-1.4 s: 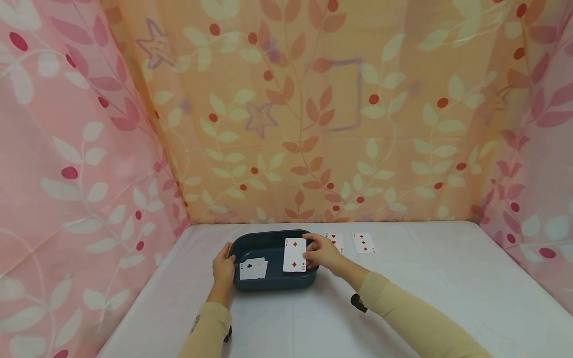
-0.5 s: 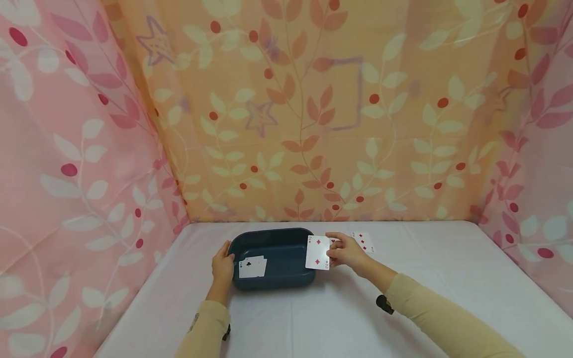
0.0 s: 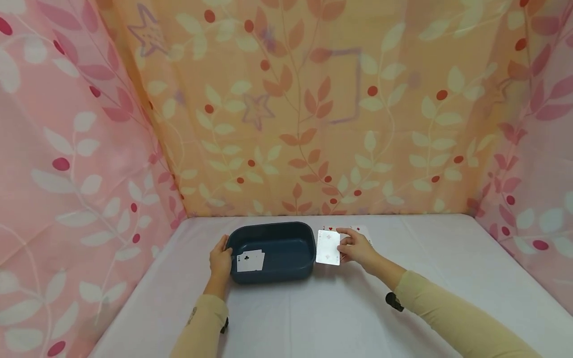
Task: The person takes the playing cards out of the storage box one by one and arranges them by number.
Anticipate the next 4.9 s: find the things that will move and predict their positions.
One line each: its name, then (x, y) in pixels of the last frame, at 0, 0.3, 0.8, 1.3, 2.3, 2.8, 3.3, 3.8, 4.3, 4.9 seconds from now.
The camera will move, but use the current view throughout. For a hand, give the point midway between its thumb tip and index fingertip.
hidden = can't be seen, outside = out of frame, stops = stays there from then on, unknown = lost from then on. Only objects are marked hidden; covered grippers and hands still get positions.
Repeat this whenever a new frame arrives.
two of diamonds playing card: (329, 248) (333, 252) (335, 257) (334, 260) stops
right hand: (336, 241) (341, 246) (342, 251) (341, 254) (342, 258) (343, 258) (344, 259) (340, 250) (323, 232) (303, 229)

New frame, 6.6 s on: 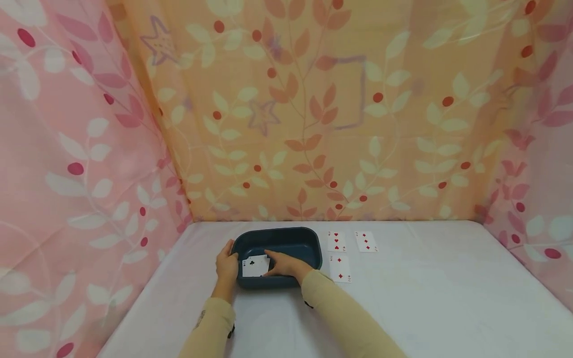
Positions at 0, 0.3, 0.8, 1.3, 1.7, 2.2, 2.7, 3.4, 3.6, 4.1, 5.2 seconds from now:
two of clubs playing card: (252, 266) (252, 267) (255, 268) (260, 267) (262, 267) (255, 265) (264, 259) (290, 251) (296, 250) (309, 252) (338, 260)
right hand: (262, 264) (258, 266) (259, 271) (264, 271) (264, 269) (260, 263) (269, 253) (296, 243) (303, 242) (316, 244) (345, 252)

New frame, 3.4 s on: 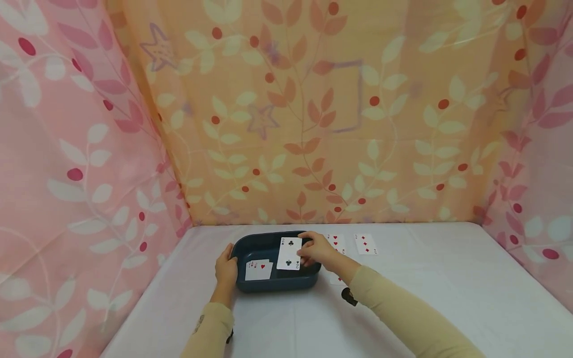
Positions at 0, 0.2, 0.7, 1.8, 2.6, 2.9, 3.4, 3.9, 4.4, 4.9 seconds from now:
two of clubs playing card: (289, 254) (296, 253) (308, 255) (338, 263) (360, 271) (366, 274) (373, 274) stops
right hand: (296, 246) (302, 245) (315, 247) (344, 255) (367, 263) (374, 266) (382, 268) (384, 270) stops

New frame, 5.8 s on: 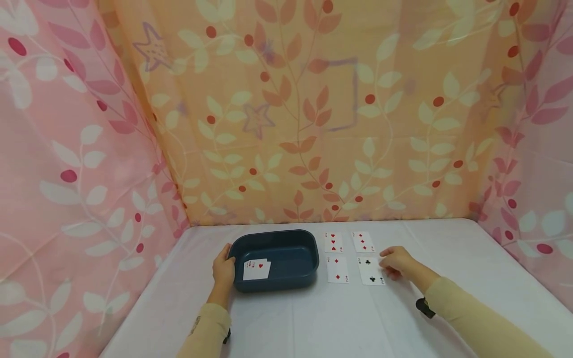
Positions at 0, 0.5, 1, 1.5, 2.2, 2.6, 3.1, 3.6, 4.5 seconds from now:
right hand: (382, 264) (356, 251) (329, 248) (306, 247) (280, 254) (268, 263) (261, 270) unknown

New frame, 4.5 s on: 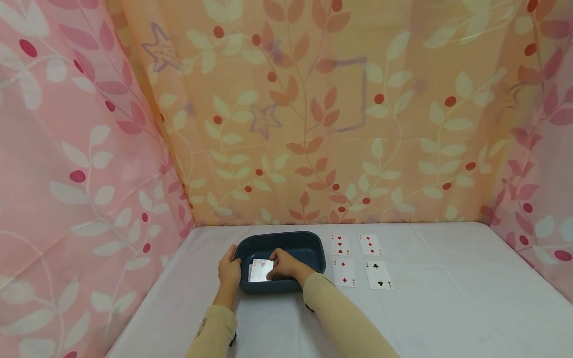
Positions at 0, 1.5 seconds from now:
two of hearts playing card: (261, 271) (292, 256)
right hand: (268, 271) (298, 245)

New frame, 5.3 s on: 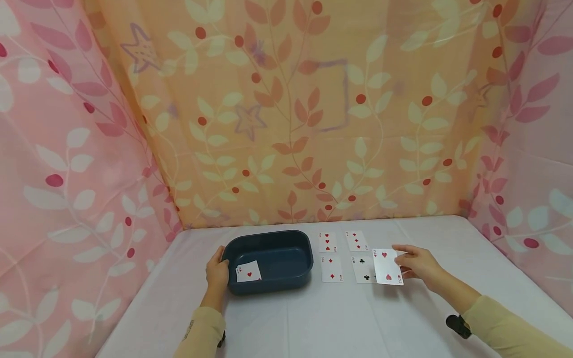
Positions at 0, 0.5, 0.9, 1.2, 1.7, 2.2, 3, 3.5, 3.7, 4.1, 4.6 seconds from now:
two of hearts playing card: (387, 266) (394, 267) (400, 269) stops
right hand: (396, 256) (404, 256) (409, 256) (410, 256) (411, 257) (410, 257) (353, 246) (325, 243) (316, 244) (293, 248) (265, 258)

